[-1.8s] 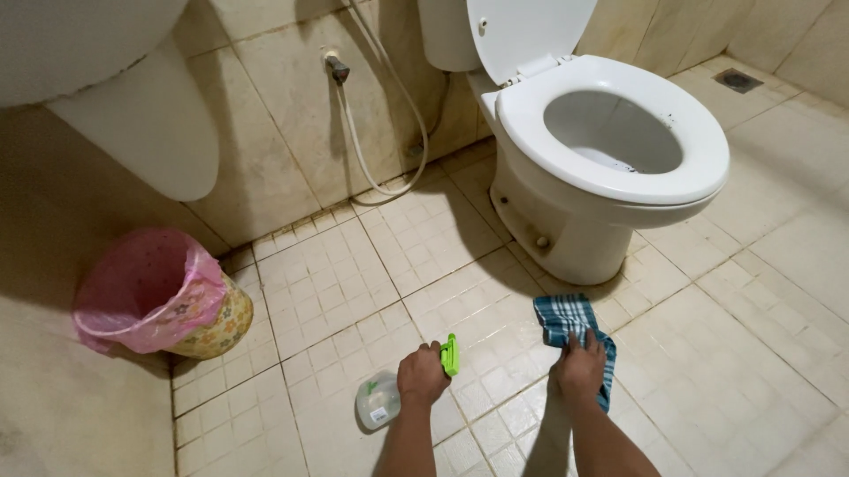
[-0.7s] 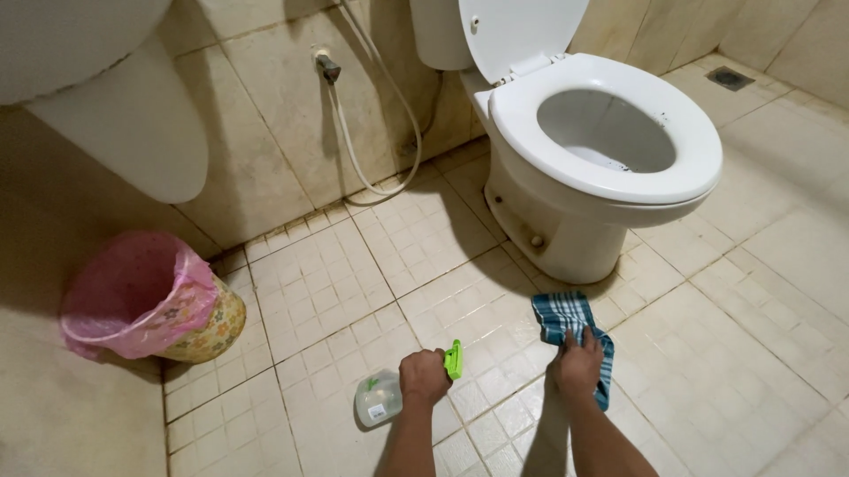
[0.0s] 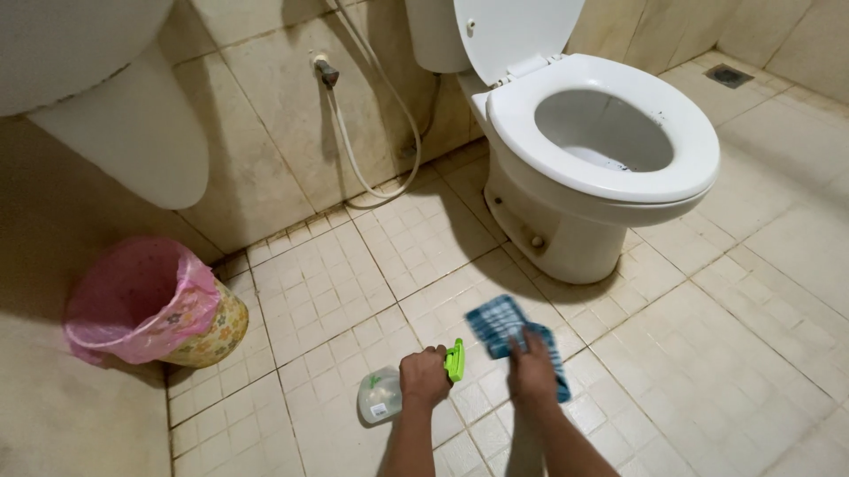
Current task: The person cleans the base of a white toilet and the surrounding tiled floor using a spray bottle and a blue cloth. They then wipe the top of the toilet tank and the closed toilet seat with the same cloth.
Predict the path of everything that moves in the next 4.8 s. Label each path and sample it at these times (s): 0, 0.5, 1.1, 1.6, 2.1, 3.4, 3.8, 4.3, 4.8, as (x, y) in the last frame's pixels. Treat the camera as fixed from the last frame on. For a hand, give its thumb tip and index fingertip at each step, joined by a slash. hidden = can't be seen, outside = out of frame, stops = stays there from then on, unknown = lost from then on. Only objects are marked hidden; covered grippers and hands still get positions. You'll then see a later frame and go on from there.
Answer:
clear spray bottle with green trigger: (455, 362) (453, 361) (453, 363) (455, 363) (454, 366) (380, 409) (382, 412) (382, 404) (384, 402)
blue plaid cloth: (515, 335) (544, 334) (539, 331) (572, 330) (479, 338) (475, 342) (466, 344) (428, 356) (451, 345)
left hand: (445, 374)/(440, 359) (442, 381)/(438, 354) (441, 384)/(439, 362) (440, 381)/(440, 368) (443, 385)/(441, 359) (376, 429)/(367, 407) (374, 427)/(368, 419) (378, 422)/(368, 401) (381, 425)/(369, 404)
right hand: (507, 354)/(504, 338) (528, 345)/(529, 331) (536, 344)/(537, 329) (557, 349)/(562, 331) (473, 369)/(468, 352) (474, 360)/(472, 341) (453, 363)/(456, 345) (429, 380)/(421, 363) (441, 369)/(436, 352)

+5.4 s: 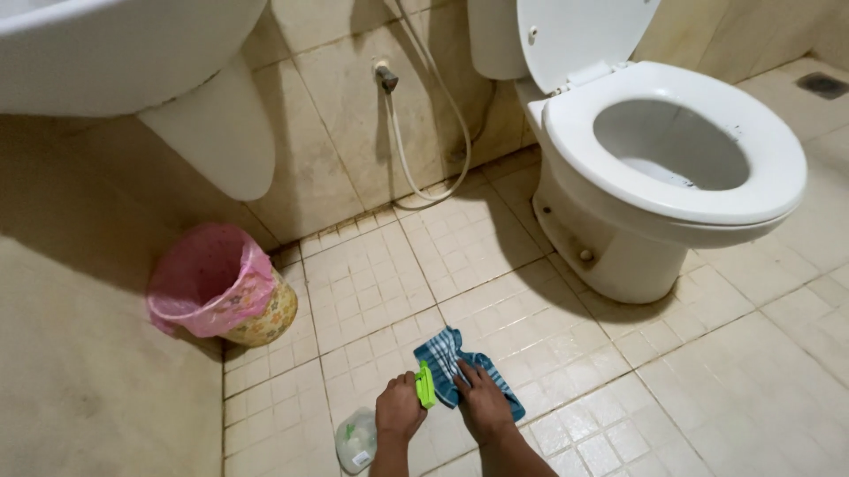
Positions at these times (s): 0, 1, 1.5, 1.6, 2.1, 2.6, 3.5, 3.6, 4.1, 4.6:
clear spray bottle with green trigger: (424, 386) (449, 323) (523, 183) (551, 129) outside hidden outside outside outside outside
blue plaid cloth: (459, 367) (514, 280) outside outside hidden hidden hidden hidden outside outside
left hand: (419, 406)/(412, 385) (438, 344)/(434, 335) unknown
right hand: (463, 398)/(453, 376) (533, 306)/(509, 280) outside outside unknown

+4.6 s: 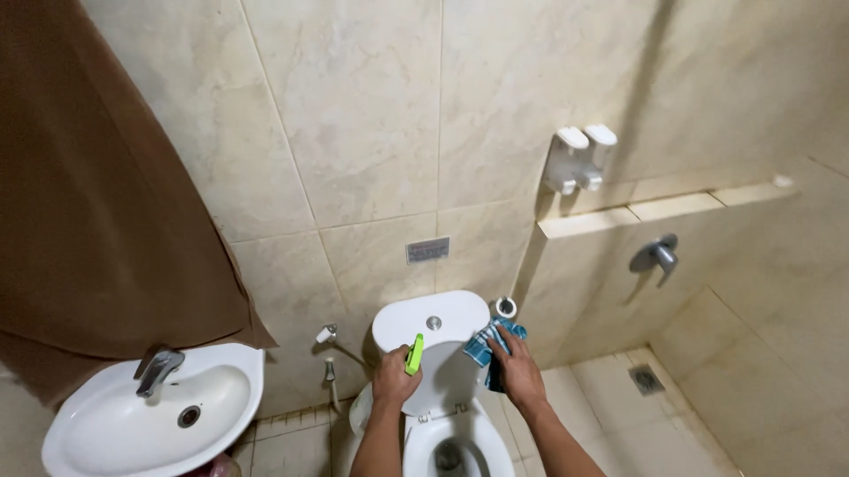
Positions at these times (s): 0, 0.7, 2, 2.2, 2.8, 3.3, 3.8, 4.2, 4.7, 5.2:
clear spray bottle with green trigger: (414, 358) (413, 321) (409, 349) (408, 350) (400, 350) (394, 351) (387, 368) (384, 368) (385, 377) (382, 375)
blue plaid cloth: (494, 343) (478, 300) (466, 304) (473, 303) (440, 309) (471, 301) (427, 315) (452, 303) (438, 305) (450, 305)
left hand: (413, 361)/(410, 355) (418, 316)/(411, 312) (414, 342)/(405, 335) (413, 347)/(402, 334) (407, 343)/(396, 336) (399, 342)/(393, 337) (393, 363)/(380, 349) (392, 364)/(381, 350) (393, 370)/(380, 357) (389, 370)/(377, 357)
right hand: (504, 360)/(487, 337) (493, 323)/(473, 299) (464, 318)/(459, 298) (477, 319)/(465, 301) (441, 323)/(428, 305) (480, 315)/(463, 300) (423, 323)/(412, 314) (464, 317)/(445, 301) (433, 313)/(424, 300) (456, 315)/(443, 303)

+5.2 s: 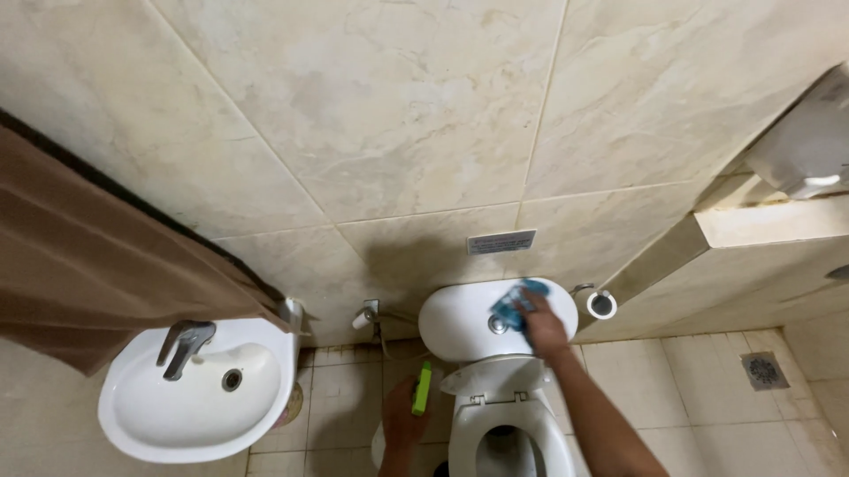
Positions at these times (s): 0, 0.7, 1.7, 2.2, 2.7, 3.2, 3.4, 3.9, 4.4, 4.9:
clear spray bottle with green trigger: (422, 391) (418, 399) (452, 294) (461, 289) (453, 292) (447, 294) (449, 295) (455, 302) stops
blue plaid cloth: (520, 306) (490, 322) (545, 316) (543, 314) (545, 314) (543, 310) (544, 312) (534, 301) (535, 299) (535, 314)
left hand: (429, 398)/(416, 376) (424, 409)/(411, 380) (460, 282)/(453, 281) (468, 269)/(465, 276) (460, 273)/(458, 278) (458, 280)/(452, 271) (470, 291)/(438, 265) (432, 403)/(413, 388) (429, 425)/(416, 397) (447, 347)/(429, 323)
right hand: (526, 321)/(511, 302) (491, 336)/(473, 317) (553, 338)/(537, 310) (550, 336)/(534, 308) (553, 339)/(535, 310) (542, 337)/(537, 307) (541, 334)/(536, 307) (533, 323)/(520, 292) (542, 320)/(522, 290) (542, 335)/(525, 303)

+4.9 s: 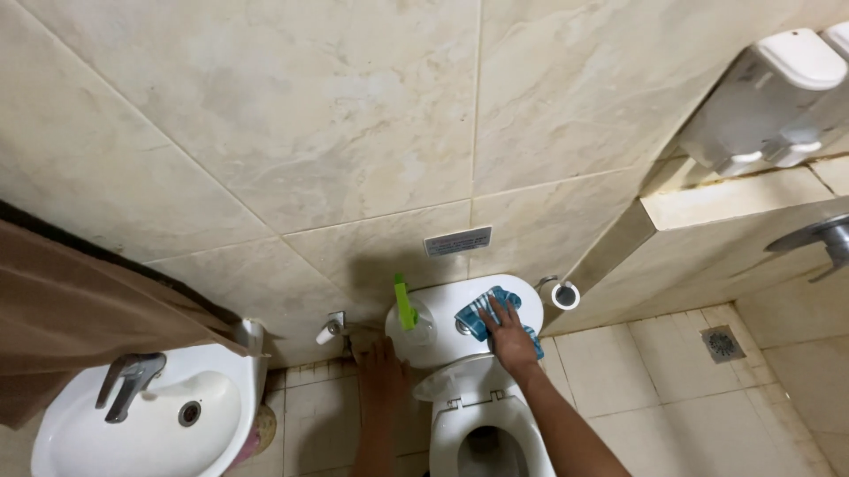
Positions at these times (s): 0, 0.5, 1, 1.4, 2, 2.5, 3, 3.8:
blue plaid cloth: (492, 317) (501, 315) (527, 311) (485, 326) (490, 319) (516, 295) (470, 318) (466, 319)
left hand: (406, 360)/(387, 337) (427, 369)/(403, 342) (419, 374)/(402, 348) (416, 386)/(401, 357) (413, 391)/(396, 363) (389, 396)/(372, 368) (395, 397)/(377, 368) (398, 401)/(382, 371)
right hand: (500, 337)/(482, 306) (507, 336)/(490, 305) (529, 335)/(516, 306) (491, 344)/(468, 317) (486, 337)/(472, 310) (518, 316)/(502, 291) (474, 338)/(450, 316) (466, 337)/(444, 312)

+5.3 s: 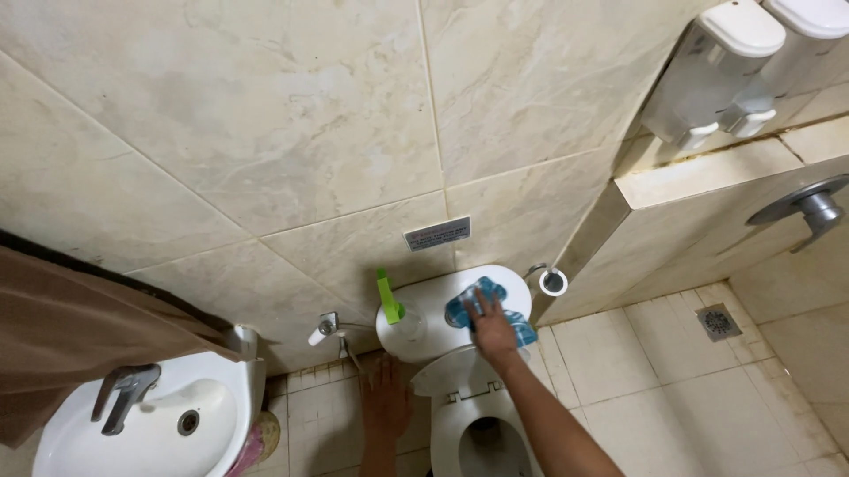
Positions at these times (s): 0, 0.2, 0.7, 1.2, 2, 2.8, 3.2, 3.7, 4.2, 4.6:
blue plaid cloth: (484, 306) (469, 310) (504, 297) (491, 301) (493, 304) (509, 298) (494, 312) (508, 298) (481, 312) (510, 298)
right hand: (481, 327)/(468, 296) (470, 333)/(450, 303) (499, 309)/(488, 283) (496, 322)/(474, 297) (495, 324)/(477, 298) (518, 323)/(497, 294) (488, 332)/(477, 304) (518, 314)/(499, 291) (490, 330)/(467, 306) (510, 323)/(498, 293)

